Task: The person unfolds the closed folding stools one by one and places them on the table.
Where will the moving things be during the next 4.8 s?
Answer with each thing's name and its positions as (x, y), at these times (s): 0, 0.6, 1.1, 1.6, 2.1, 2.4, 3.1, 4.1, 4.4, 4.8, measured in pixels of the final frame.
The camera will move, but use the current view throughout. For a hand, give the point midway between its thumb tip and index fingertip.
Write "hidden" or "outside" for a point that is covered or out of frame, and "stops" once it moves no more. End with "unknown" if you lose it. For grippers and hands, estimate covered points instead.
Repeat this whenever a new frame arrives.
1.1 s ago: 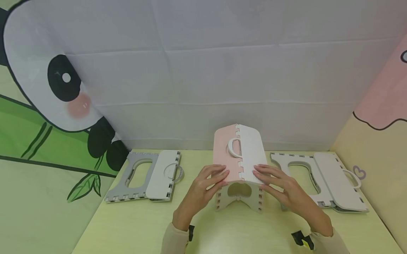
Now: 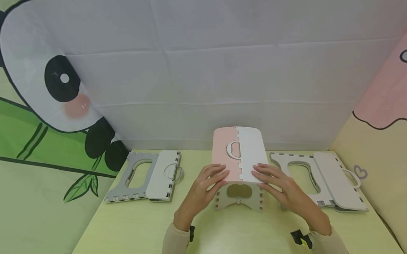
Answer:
left hand: (221, 178) (221, 175) (222, 174) (221, 172) (222, 172) (225, 172) (231, 171) (250, 172) (257, 174) (266, 176)
right hand: (251, 180) (250, 177) (250, 175) (250, 174) (251, 174) (251, 174) (261, 171) (278, 172) (282, 174) (288, 176)

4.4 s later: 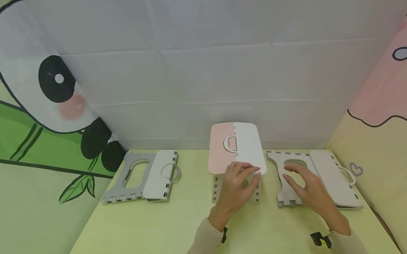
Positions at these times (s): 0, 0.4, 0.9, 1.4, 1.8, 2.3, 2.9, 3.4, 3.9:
left hand: (253, 172) (263, 174) (273, 180) (284, 185) (290, 188) (295, 189) (297, 190) (298, 192) (301, 192)
right hand: (278, 173) (284, 174) (290, 176) (295, 177) (299, 178) (304, 179) (312, 180) (319, 181) (326, 182)

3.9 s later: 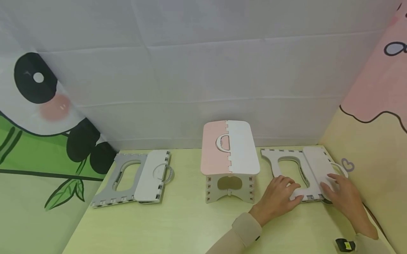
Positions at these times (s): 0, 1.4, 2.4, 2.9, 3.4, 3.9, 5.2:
white folding stool: (308, 174) (308, 173) (307, 176) (307, 178) (306, 180) (306, 183) (306, 189)
left hand: (294, 190) (297, 194) (290, 196) (289, 198) (288, 200) (288, 203) (286, 212)
right hand: (319, 179) (327, 182) (321, 186) (320, 192) (319, 194) (319, 195) (320, 202)

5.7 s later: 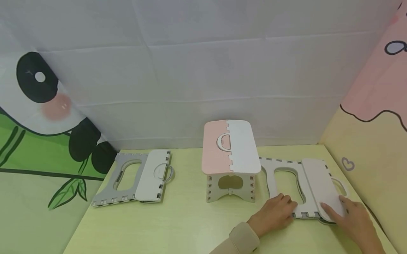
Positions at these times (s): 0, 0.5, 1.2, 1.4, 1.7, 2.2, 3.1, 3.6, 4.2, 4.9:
white folding stool: (307, 188) (307, 188) (307, 189) (307, 189) (307, 189) (307, 189) (309, 190) (311, 190) (316, 191) (321, 191)
left hand: (286, 210) (291, 210) (296, 210) (296, 210) (296, 211) (296, 212) (297, 212) (298, 213) (301, 214) (304, 215)
right hand: (325, 200) (333, 194) (336, 186) (336, 185) (337, 184) (337, 186) (339, 186) (346, 187) (354, 186) (360, 184)

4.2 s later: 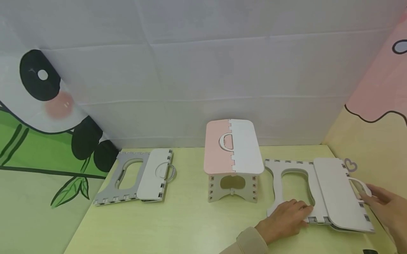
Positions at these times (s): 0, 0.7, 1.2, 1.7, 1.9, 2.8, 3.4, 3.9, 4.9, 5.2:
white folding stool: (319, 192) (325, 192) (327, 192) (328, 189) (329, 188) (331, 186) (329, 184) (330, 184) (329, 181) (328, 180)
right hand: (359, 188) (365, 186) (371, 182) (375, 175) (376, 173) (375, 168) (371, 161) (371, 161) (357, 157) (352, 154)

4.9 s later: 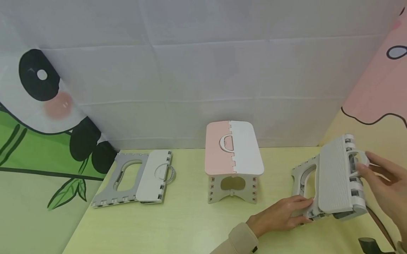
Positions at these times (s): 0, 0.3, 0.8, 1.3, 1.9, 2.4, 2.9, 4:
right hand: (355, 158) (351, 154) (348, 153) (341, 152) (339, 154) (335, 161) (331, 176) (324, 197)

